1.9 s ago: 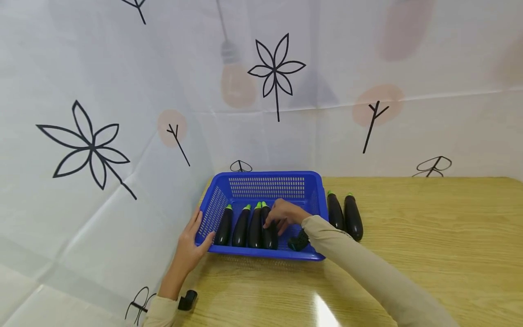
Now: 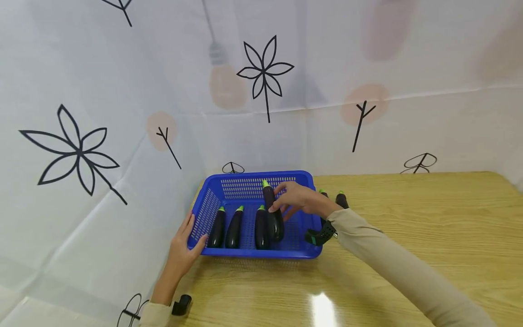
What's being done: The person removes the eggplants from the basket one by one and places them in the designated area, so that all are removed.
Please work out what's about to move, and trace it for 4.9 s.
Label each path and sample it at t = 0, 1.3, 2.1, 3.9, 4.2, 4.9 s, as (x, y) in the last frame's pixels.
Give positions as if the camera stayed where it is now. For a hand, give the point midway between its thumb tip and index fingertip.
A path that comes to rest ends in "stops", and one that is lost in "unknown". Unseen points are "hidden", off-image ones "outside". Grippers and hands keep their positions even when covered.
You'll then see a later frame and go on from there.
dark purple eggplant with green stem: (273, 213) (297, 205) (309, 202) (332, 204) (338, 204) (349, 205)
right hand: (279, 202) (305, 193) (318, 191) (341, 193) (347, 194) (358, 194)

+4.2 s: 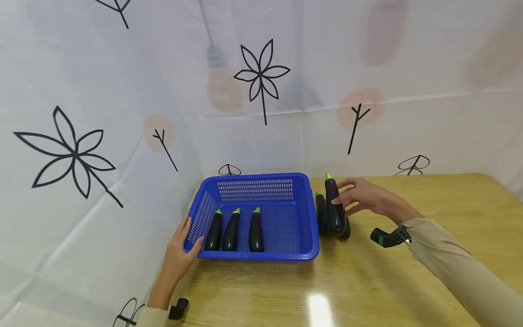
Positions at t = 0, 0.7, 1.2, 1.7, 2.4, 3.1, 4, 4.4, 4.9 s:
dark purple eggplant with green stem: (334, 205) (346, 208) (349, 209) (350, 209) (354, 210) (356, 213) (359, 213) stops
right hand: (343, 195) (354, 195) (358, 198) (360, 201) (364, 203) (366, 206) stops

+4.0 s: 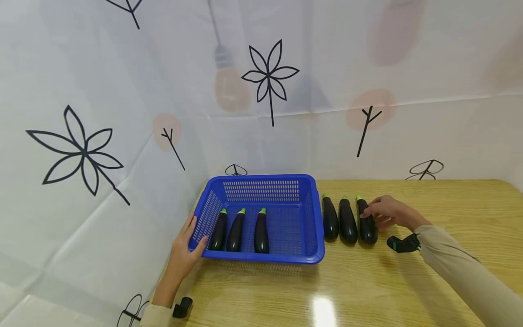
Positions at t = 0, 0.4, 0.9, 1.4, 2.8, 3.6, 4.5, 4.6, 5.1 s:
right hand: (373, 213) (373, 212) (373, 215) (372, 211) (347, 198) (321, 198) (296, 206) (294, 207) (285, 212)

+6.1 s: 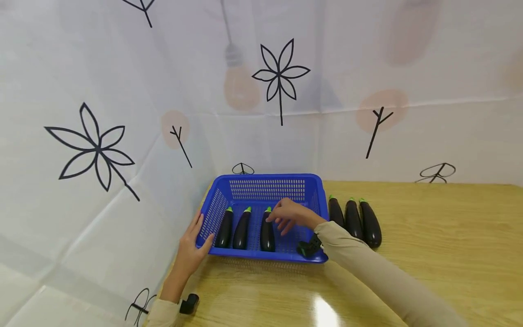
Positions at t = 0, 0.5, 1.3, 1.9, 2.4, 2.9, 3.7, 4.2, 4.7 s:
dark purple eggplant with green stem: (267, 231) (267, 231) (268, 231) (268, 229) (268, 228) (269, 227) (276, 226) (282, 223) (290, 220)
right hand: (276, 220) (272, 222) (271, 227) (271, 224) (271, 225) (275, 222) (281, 216) (286, 211) (294, 207)

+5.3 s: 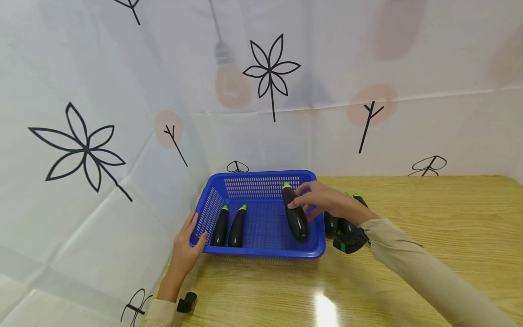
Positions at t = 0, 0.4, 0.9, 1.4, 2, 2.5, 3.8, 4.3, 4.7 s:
dark purple eggplant with green stem: (295, 213) (304, 212) (315, 210) (330, 211) (341, 211) (349, 213) (364, 213) (373, 212) (377, 213)
right hand: (300, 200) (310, 197) (322, 196) (336, 196) (348, 196) (355, 198) (372, 199) (381, 199) (386, 199)

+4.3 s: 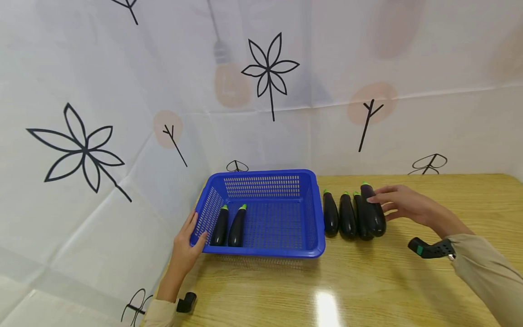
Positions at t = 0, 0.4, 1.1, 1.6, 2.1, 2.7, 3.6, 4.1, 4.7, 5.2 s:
dark purple eggplant with green stem: (373, 211) (377, 212) (382, 216) (382, 218) stops
right hand: (381, 198) (386, 198) (390, 204) (390, 208) (392, 208) (391, 205) (375, 192) (353, 191) (328, 195) (304, 202)

